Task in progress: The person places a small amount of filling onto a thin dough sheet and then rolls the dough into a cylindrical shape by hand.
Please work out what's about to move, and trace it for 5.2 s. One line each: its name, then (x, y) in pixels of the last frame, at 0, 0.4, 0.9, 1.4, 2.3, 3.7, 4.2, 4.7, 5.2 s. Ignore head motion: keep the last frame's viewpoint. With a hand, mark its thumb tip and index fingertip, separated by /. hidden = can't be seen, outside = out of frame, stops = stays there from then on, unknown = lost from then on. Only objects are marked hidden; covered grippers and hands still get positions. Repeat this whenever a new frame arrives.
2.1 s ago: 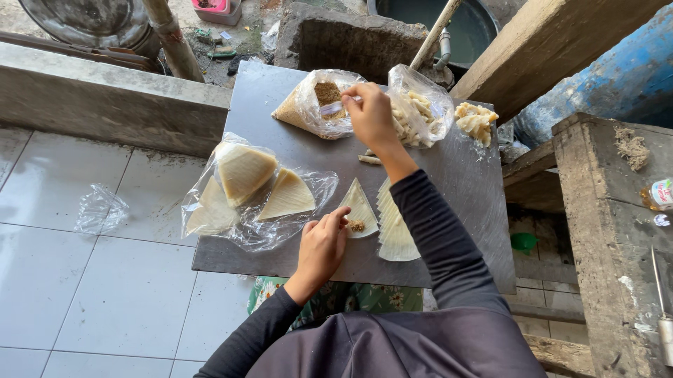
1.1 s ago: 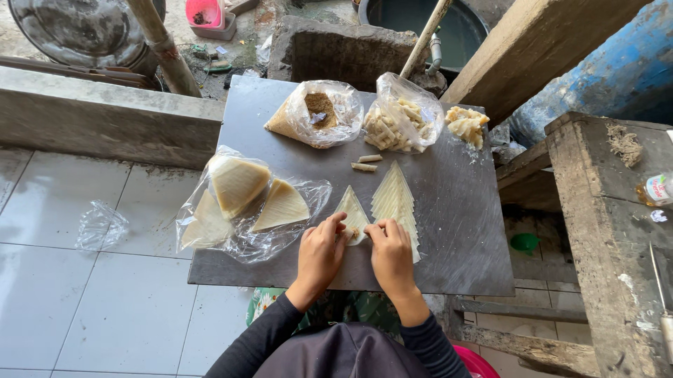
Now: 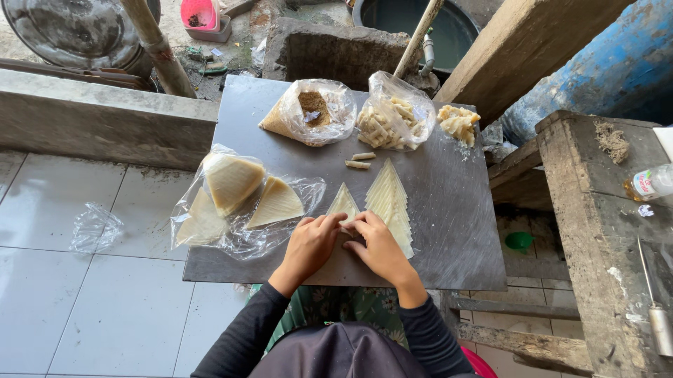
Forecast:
thin triangular dough sheet: (344, 211) (344, 214) (345, 214) (346, 215) (346, 218) (341, 195) (338, 187) (338, 170) (338, 170)
left hand: (339, 229)/(343, 216) (340, 226)/(340, 210) (341, 227)/(344, 211) (340, 224)/(343, 204) (338, 220)/(333, 206) (333, 227)/(321, 194) (334, 226)/(321, 194) (327, 224)/(318, 196) (325, 226)/(326, 203)
right hand: (347, 245)/(345, 227) (349, 228)/(349, 221) (352, 230)/(351, 224) (350, 227)/(351, 221) (350, 220)/(354, 217) (350, 185)/(351, 177) (344, 186)/(347, 173) (334, 123)/(324, 117) (319, 119)/(314, 112)

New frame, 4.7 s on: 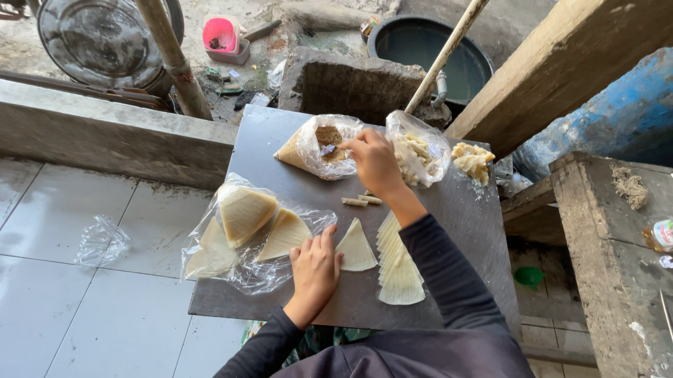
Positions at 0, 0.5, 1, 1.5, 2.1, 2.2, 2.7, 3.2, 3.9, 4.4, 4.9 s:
small white plastic scoop: (329, 149) (327, 143) (329, 141) (332, 139) (358, 221) (355, 242) (359, 249) (363, 256) (319, 143) stops
left hand: (339, 256)/(331, 227) (336, 258)/(339, 235) (335, 265)/(325, 236) (335, 266)/(325, 240) (333, 267)/(324, 242) (332, 267)/(322, 241) (332, 267)/(323, 241) (331, 266)/(323, 240) (338, 263)/(330, 237) (346, 265)/(337, 237) (345, 266)/(337, 236)
right hand: (350, 155)/(342, 148) (334, 148)/(330, 141) (327, 139)/(325, 144) (337, 140)/(336, 137) (369, 220)/(367, 216) (365, 239)/(361, 237) (352, 266)/(351, 259) (371, 252)/(368, 251) (360, 207)/(362, 203) (367, 268)/(374, 267) (356, 266)/(357, 257)

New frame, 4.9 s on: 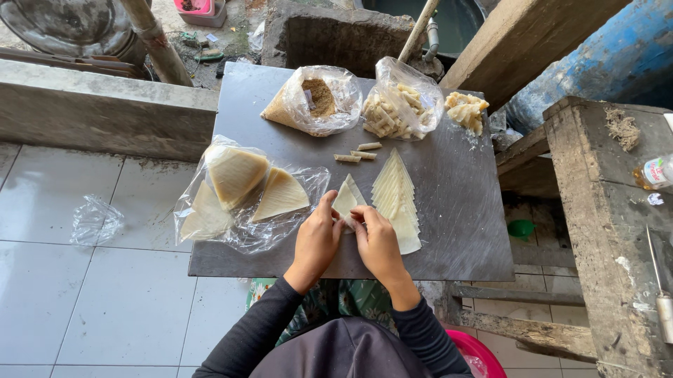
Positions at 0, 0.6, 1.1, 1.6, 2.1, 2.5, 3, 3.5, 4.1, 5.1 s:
thin triangular dough sheet: (348, 204) (346, 203) (348, 203) (347, 203) (345, 206) (348, 205) (348, 206) (345, 203) (346, 209) (353, 157)
left hand: (342, 221)/(332, 193) (341, 227)/(345, 210) (342, 217)/(344, 199) (334, 213)/(342, 192) (341, 211)/(328, 189) (339, 213)/(342, 196) (337, 213)/(338, 195) (336, 205)/(338, 190) (339, 210)/(326, 183) (334, 218)/(324, 196)
right hand: (353, 220)/(353, 211) (352, 226)/(344, 220) (352, 218)/(347, 213) (348, 214)/(351, 208) (346, 211)/(353, 209) (354, 216)/(353, 210) (351, 212)/(352, 206) (348, 207)/(350, 201) (351, 205)/(357, 193) (355, 165)/(356, 159)

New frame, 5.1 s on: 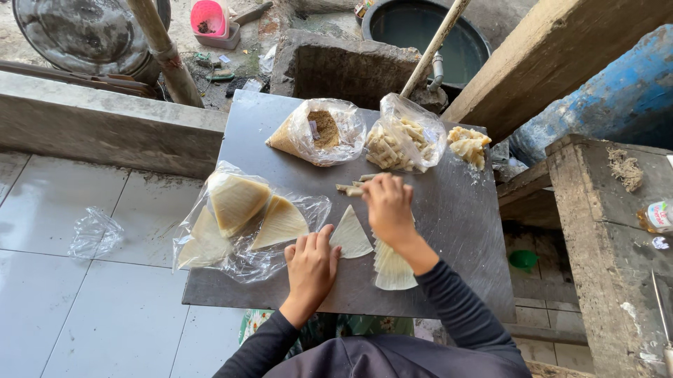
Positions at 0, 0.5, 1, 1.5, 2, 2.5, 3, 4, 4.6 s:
small white plastic scoop: (313, 129) (315, 128) hidden hidden hidden (325, 130) (357, 170) (348, 250) (362, 236)
right hand: (362, 195)/(363, 189) (325, 127)/(326, 124) (318, 133)/(315, 128) (319, 126)/(316, 125) (325, 129)/(320, 135) (335, 129)/(332, 131) (368, 170)/(363, 167) (361, 247)/(361, 246) (372, 233)/(371, 229)

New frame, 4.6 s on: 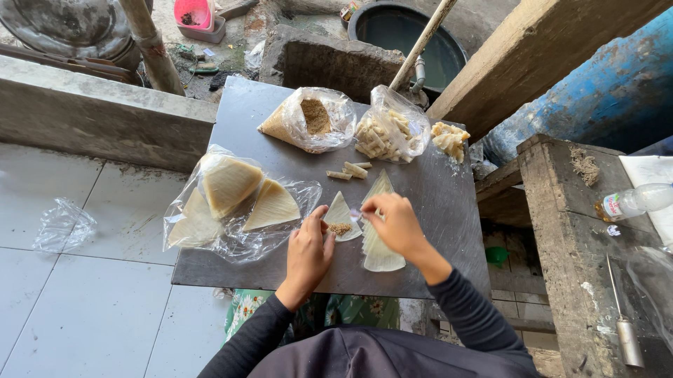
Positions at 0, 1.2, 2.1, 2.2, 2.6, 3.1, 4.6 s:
small white plastic scoop: (356, 213) (319, 118) stops
left hand: (330, 234)/(324, 208) (345, 226)/(344, 204) (341, 239)/(347, 204) (340, 238)/(349, 209) (345, 232)/(345, 206) (338, 214)/(346, 196) (339, 214)/(343, 201)
right hand: (365, 212)/(364, 208) (361, 228)/(365, 217) (355, 229)/(349, 222) (353, 228)/(350, 222) (350, 226)/(348, 222) (349, 217)/(350, 210) (350, 217)/(349, 214)

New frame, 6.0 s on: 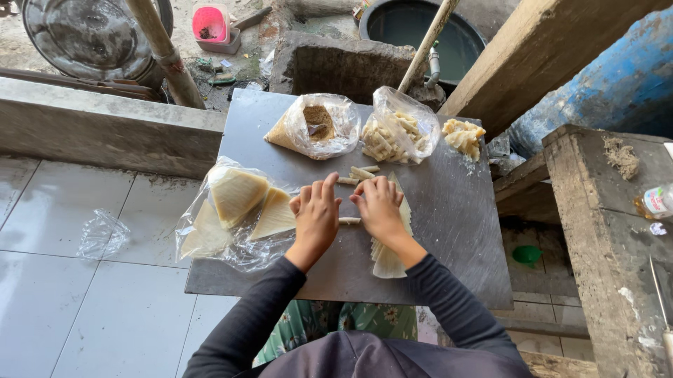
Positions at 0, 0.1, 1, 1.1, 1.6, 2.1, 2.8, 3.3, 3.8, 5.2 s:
small white plastic scoop: (316, 129) (316, 129) (316, 129) (316, 129) (316, 129) (305, 122) (312, 123) hidden hidden (396, 238)
thin triangular dough sheet: (349, 220) (349, 220) (356, 202) (372, 175) (377, 167) hidden hidden hidden hidden (380, 170)
left hand: (339, 202)/(334, 174) (339, 215)/(339, 189) (347, 216)/(337, 189) (353, 223)/(343, 195) (381, 274)/(380, 244) (378, 269)/(380, 242) (373, 267)/(377, 242) (375, 267)/(377, 241) (375, 268)/(377, 242) (379, 263)/(378, 238)
right hand: (350, 198)/(357, 192) (358, 204)/(358, 200) (362, 204)/(362, 199) (377, 178)/(378, 172) (380, 165)/(377, 159) (314, 121)/(312, 125) (322, 121)/(318, 122) (329, 115)/(327, 119) (322, 125)/(320, 129) (408, 236)/(405, 235)

